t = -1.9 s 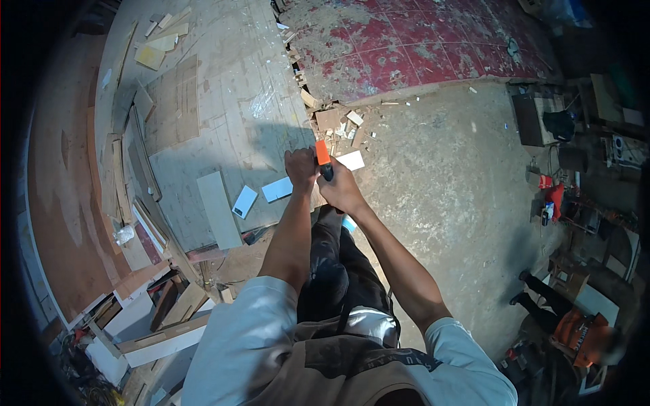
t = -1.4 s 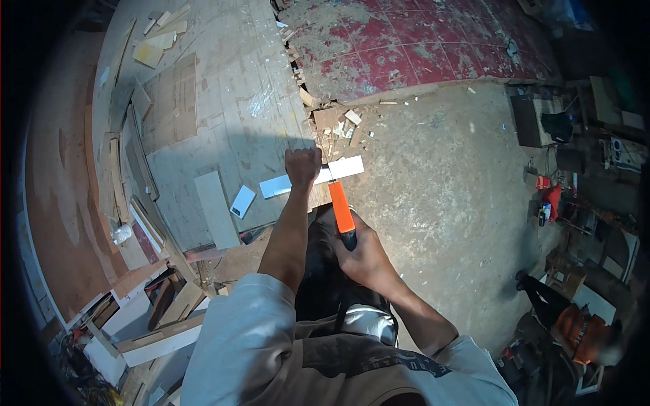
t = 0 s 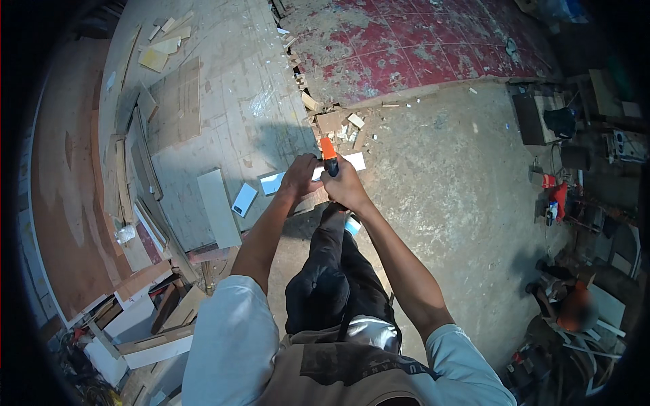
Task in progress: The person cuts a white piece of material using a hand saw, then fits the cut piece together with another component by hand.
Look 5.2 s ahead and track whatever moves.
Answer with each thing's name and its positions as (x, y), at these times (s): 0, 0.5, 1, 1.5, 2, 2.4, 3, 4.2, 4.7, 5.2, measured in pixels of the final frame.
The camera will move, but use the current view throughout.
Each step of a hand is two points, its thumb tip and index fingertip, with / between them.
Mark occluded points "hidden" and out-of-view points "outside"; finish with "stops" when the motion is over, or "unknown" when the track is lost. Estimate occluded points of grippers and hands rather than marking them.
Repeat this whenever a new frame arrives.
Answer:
hand saw with orange handle: (327, 148) (346, 205) (330, 172) (329, 164) (330, 184) (325, 176) (337, 198) (337, 210) stops
right hand: (323, 173)/(321, 163) (345, 238)/(344, 227) (330, 204)/(327, 191) (327, 193)/(326, 184) (328, 217)/(328, 205) (323, 209)/(322, 197) (333, 233)/(332, 208) (336, 244)/(336, 234) (334, 236)/(333, 222) (334, 240)/(333, 229)

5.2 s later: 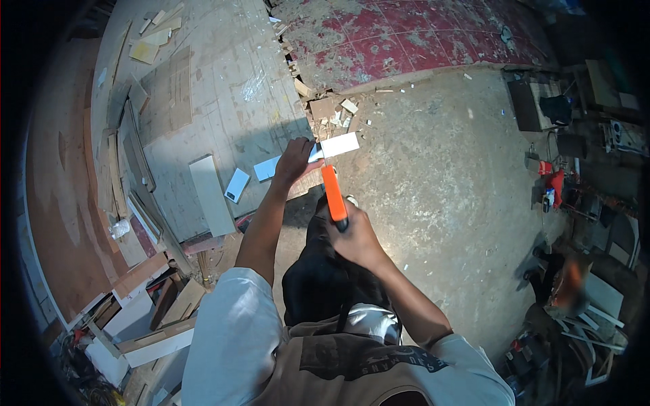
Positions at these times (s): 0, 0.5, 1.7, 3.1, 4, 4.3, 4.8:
hand saw with orange handle: (332, 187) (330, 167) (333, 191) (339, 190) (334, 198) (321, 157) (327, 163)
right hand: (329, 222)/(327, 209) (329, 198)/(328, 188) (332, 225)/(331, 208) (337, 223)/(338, 214) (335, 234)/(332, 217) (320, 190)/(318, 176) (327, 197)/(322, 182)

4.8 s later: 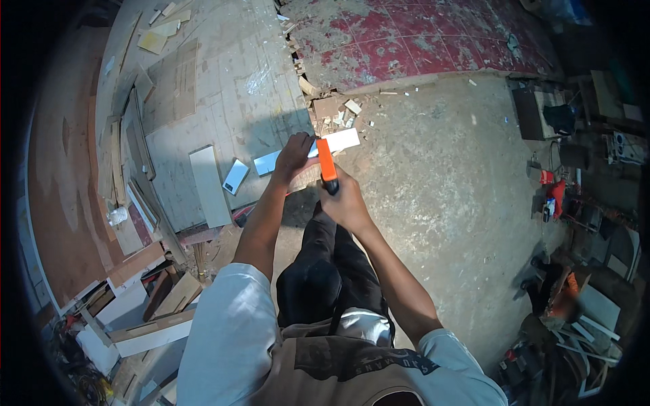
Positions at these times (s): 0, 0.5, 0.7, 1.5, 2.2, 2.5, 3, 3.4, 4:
hand saw with orange handle: (325, 157) (324, 171) (336, 174) (330, 190) (325, 152) (334, 186) (331, 166) (332, 193) (327, 158)
right hand: (323, 192)/(318, 177) (322, 204)/(323, 193) (330, 208)/(331, 191) (328, 222)/(328, 200) (321, 186)/(322, 176) (330, 217)/(330, 203) (328, 195)/(328, 178) (329, 219)/(328, 201) (323, 188)/(326, 181)

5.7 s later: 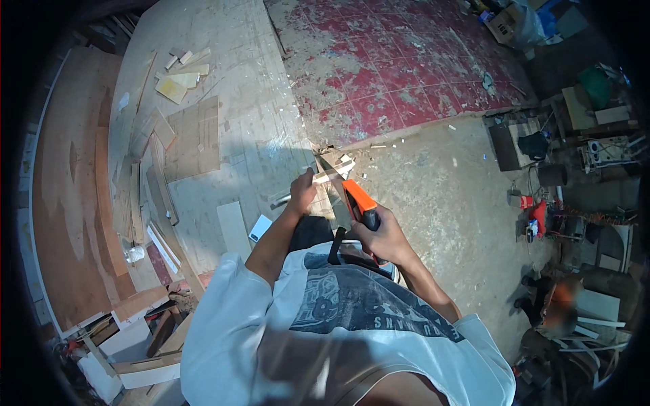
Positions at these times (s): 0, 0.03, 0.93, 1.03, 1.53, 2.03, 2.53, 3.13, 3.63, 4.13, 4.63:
hand saw with orange handle: (347, 191) (348, 192) (318, 160) (312, 162) (266, 168) (274, 182) (268, 186) (262, 180) stops
long white board: (301, 190) (300, 190) (260, 207) (255, 213) (243, 249) (246, 260) (242, 283) (234, 278) (227, 263) (227, 258) (224, 265)
short white cut piece: (343, 168) (344, 168) (278, 166) (272, 174) (271, 193) (249, 216) (255, 245) (252, 231) (287, 226) (300, 229) (290, 232)
left hand: (315, 183)/(312, 177) (316, 181)/(312, 175) (264, 199)/(261, 192) (262, 206)/(257, 200) (244, 212)/(248, 225) (262, 255)/(238, 243) (258, 280)/(240, 263) (250, 268)/(231, 255) (263, 254)/(244, 227) (274, 258)/(256, 225) (279, 264)/(254, 223)
right hand: (355, 224)/(355, 217) (355, 225)/(356, 219) (350, 217)/(342, 204) (347, 217)/(337, 204) (316, 219)/(306, 212) (307, 234)/(301, 221) (290, 229)/(284, 221) (275, 217)/(268, 198) (311, 232)/(281, 211) (326, 239)/(292, 215) (316, 237)/(277, 209)

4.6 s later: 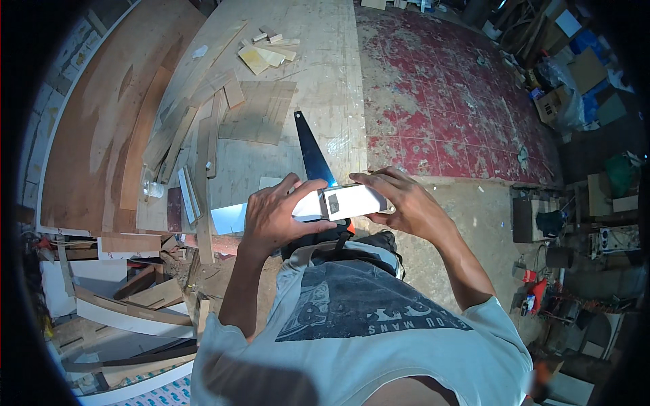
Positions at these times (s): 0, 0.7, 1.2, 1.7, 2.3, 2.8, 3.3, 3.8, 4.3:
long white board: (274, 212) (281, 200) (316, 193) (317, 221) (324, 214) (330, 210) (331, 202) (330, 198) (329, 197)
short white cut piece: (354, 202) (358, 193) (406, 161) (363, 188) (367, 192) (373, 197) (374, 192) stops
left hand: (332, 229)/(321, 185) (329, 215)/(324, 181) (334, 208)/(312, 186) (353, 227)/(340, 201) (361, 219)/(341, 198) (366, 217)/(340, 206) (368, 210)/(353, 193) (365, 202)/(352, 186) (362, 200)/(350, 184)
right hand: (373, 217)/(355, 176) (373, 211)/(360, 169) (384, 169)/(395, 147) (371, 176)/(373, 171) (375, 186)/(386, 178) (379, 194)/(383, 157) (379, 193)/(391, 164) (379, 187)/(390, 160) (378, 193)/(390, 164)

